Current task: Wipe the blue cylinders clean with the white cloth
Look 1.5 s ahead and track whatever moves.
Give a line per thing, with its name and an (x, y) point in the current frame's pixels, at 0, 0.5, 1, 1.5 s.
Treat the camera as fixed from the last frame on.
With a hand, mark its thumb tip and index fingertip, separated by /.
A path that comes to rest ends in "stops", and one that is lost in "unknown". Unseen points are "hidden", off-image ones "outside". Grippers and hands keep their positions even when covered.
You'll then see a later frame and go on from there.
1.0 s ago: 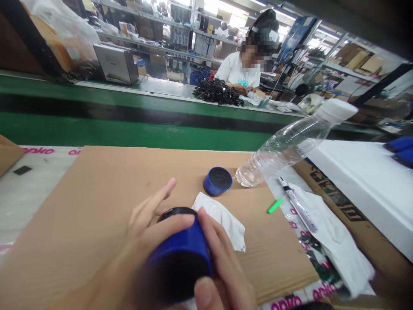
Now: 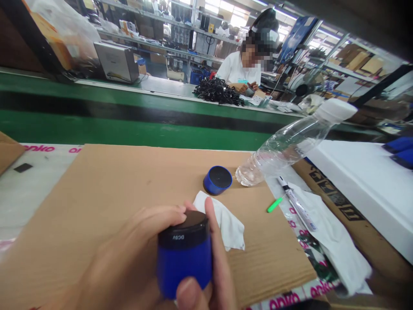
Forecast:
blue cylinder speaker with black ends: (185, 257) (179, 245) (179, 242) (180, 248)
left hand: (184, 270)/(181, 221) (160, 240)/(185, 214) (173, 246)/(179, 210) (176, 246)/(185, 211)
right hand: (162, 262)/(201, 206) (197, 242)/(181, 249) (167, 266)/(177, 212) unknown

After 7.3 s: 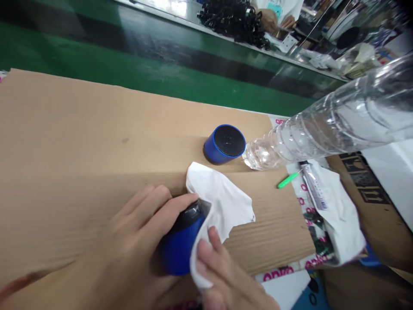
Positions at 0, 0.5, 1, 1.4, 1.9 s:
blue cylinder speaker with black ends: (181, 239) (182, 238) (183, 250) (178, 242) (177, 240)
white wiping cloth: hidden (220, 201) (220, 209) (223, 218) (211, 192)
left hand: (181, 238)/(194, 200) (173, 233)/(194, 202) (165, 239)/(197, 209) (169, 235)/(185, 212) (178, 234)/(197, 200)

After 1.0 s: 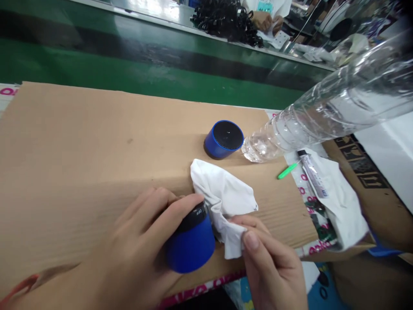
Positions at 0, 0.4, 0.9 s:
blue cylinder speaker with black ends: (190, 239) (185, 231) (184, 230)
white wiping cloth: (223, 200) (225, 206) (213, 185)
left hand: (173, 230)/(201, 201) (176, 225)/(190, 203) (184, 226)/(201, 194)
right hand: (234, 235)/(227, 230) (256, 226)/(241, 234) (182, 262)/(201, 199)

